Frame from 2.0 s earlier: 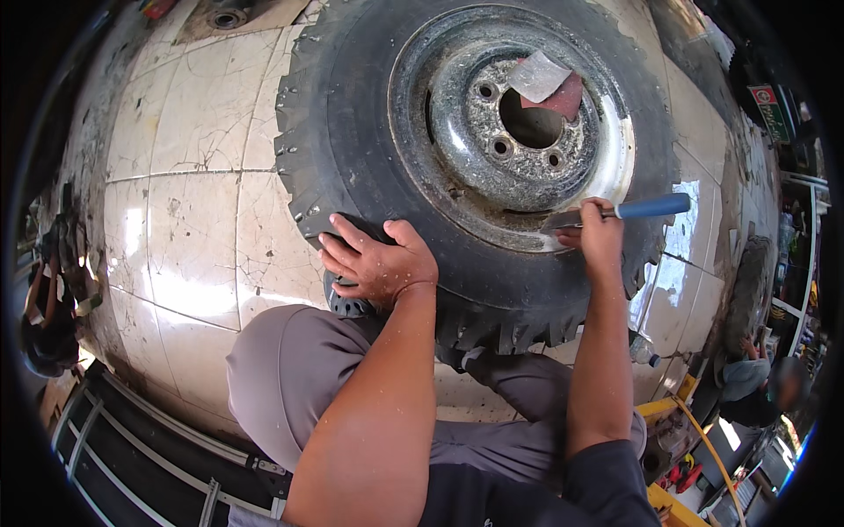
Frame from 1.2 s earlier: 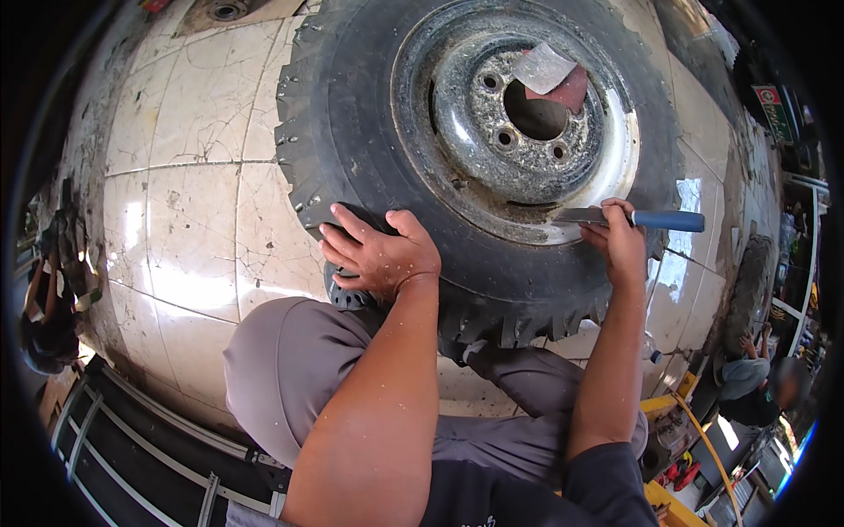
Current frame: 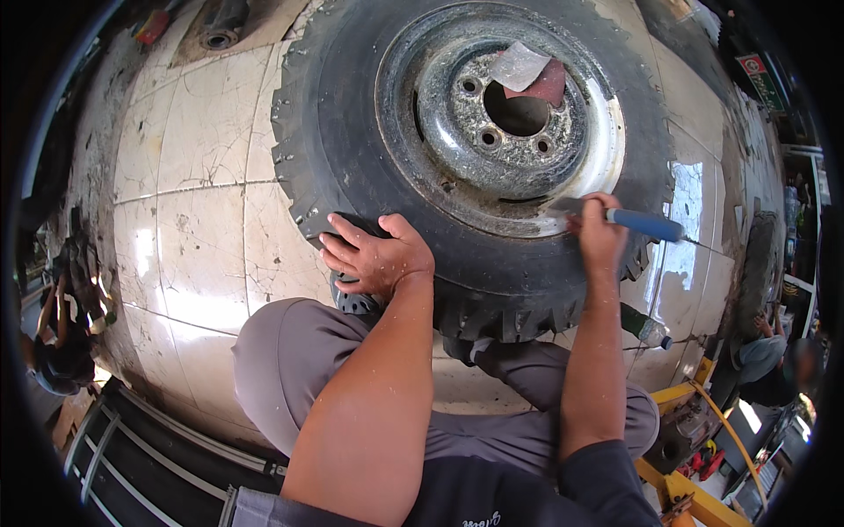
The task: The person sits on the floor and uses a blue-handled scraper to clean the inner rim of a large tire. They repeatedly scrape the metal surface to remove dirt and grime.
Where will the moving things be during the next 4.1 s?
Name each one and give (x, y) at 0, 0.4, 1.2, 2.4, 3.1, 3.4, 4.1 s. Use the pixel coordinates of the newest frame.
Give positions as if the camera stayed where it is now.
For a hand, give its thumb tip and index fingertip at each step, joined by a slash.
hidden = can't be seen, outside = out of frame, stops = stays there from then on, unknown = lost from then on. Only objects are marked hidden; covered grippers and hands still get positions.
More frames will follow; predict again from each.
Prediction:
blue-handled metal scraper: (612, 215) (607, 225) (617, 227) (600, 241) (610, 239) (597, 232) (616, 242)
right hand: (592, 197)/(586, 193) (591, 209)/(587, 204) (636, 223)/(635, 217) (615, 255)/(614, 236) (618, 251)/(616, 230) (610, 245)/(608, 223) (625, 251)/(617, 232)

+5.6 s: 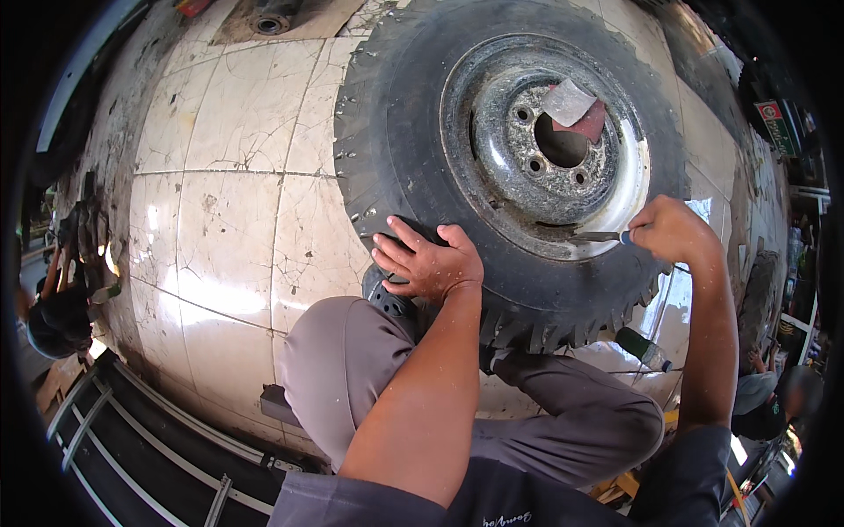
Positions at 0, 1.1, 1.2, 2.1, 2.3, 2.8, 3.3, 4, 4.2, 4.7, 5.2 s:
blue-handled metal scraper: (625, 236) (628, 209) (610, 214) (613, 217) (610, 218) (616, 231) (631, 233) (527, 238) (533, 245) (633, 241) (618, 239)
right hand: (641, 237)/(640, 233) (616, 205)/(627, 202) (602, 209)/(613, 205) (604, 215)/(613, 213) (599, 217)/(607, 217) (607, 228)/(613, 226) (623, 234)/(627, 226) (544, 254)/(516, 227) (532, 258)/(521, 236) (628, 234)/(628, 233) (609, 232)/(607, 231)

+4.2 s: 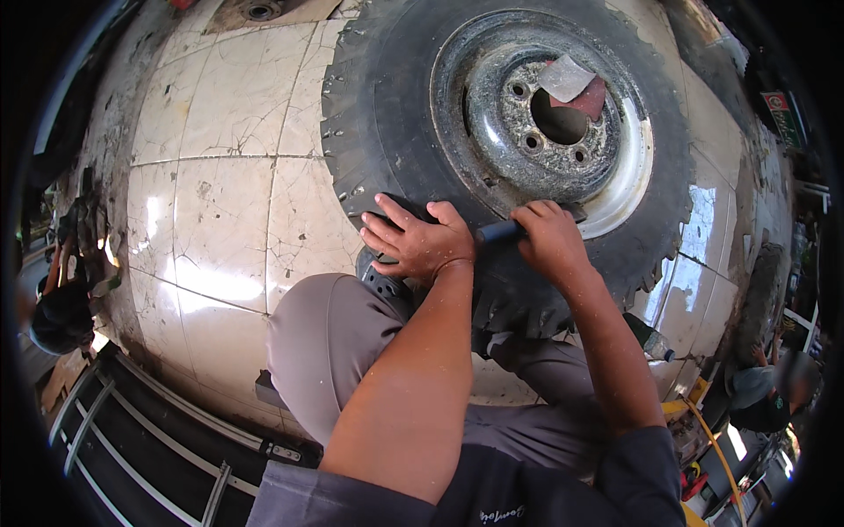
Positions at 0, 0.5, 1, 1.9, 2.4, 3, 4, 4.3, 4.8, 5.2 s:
blue-handled metal scraper: (530, 224) (635, 221) (619, 219) (615, 229) (612, 244) (616, 236) (623, 230) (632, 220) (612, 163) (596, 161)
right hand: (530, 238)/(518, 215) (630, 214)/(629, 213) (610, 211)/(608, 211) (603, 226)/(599, 224) (602, 230)/(595, 228) (609, 226)/(600, 225) (612, 222)/(604, 221) (617, 213)/(610, 216) (603, 161)/(602, 175) (588, 156)/(590, 174)

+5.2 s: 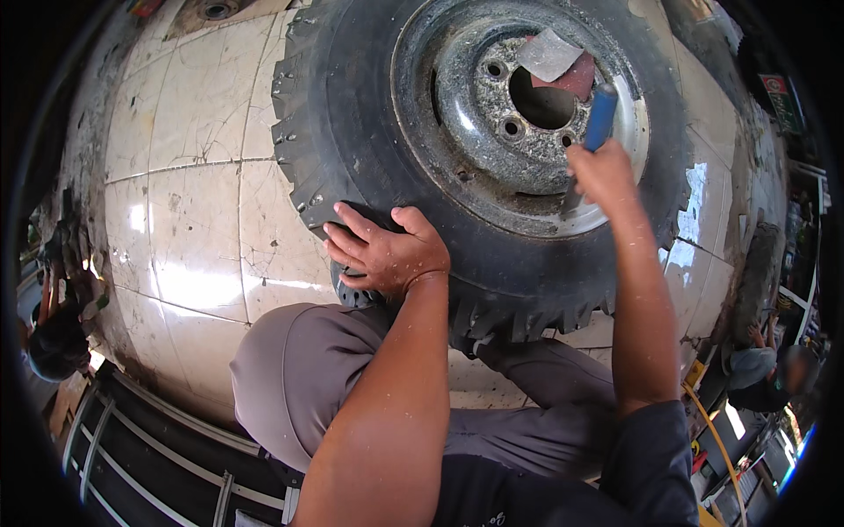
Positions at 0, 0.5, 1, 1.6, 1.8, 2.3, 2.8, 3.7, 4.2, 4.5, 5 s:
blue-handled metal scraper: (588, 152) (602, 155) (603, 164) (611, 169) (600, 179) (623, 209) (625, 219) (624, 200) (630, 191) (631, 188) (638, 199)
left hand: (394, 215)/(335, 210) (394, 214)/(335, 209) (395, 215)/(336, 209) (394, 214)/(335, 209) (393, 216)/(334, 209) (395, 210)/(336, 204) (400, 206)/(339, 201) (484, 290)/(413, 206) stops
right hand: (579, 145)/(581, 165) (580, 154)/(582, 172) (586, 162)/(587, 175) (588, 169)/(586, 174) (583, 176)/(581, 182) (602, 199)/(601, 198) (612, 204)/(608, 201) (611, 191)/(605, 188) (613, 183)/(610, 182) stops

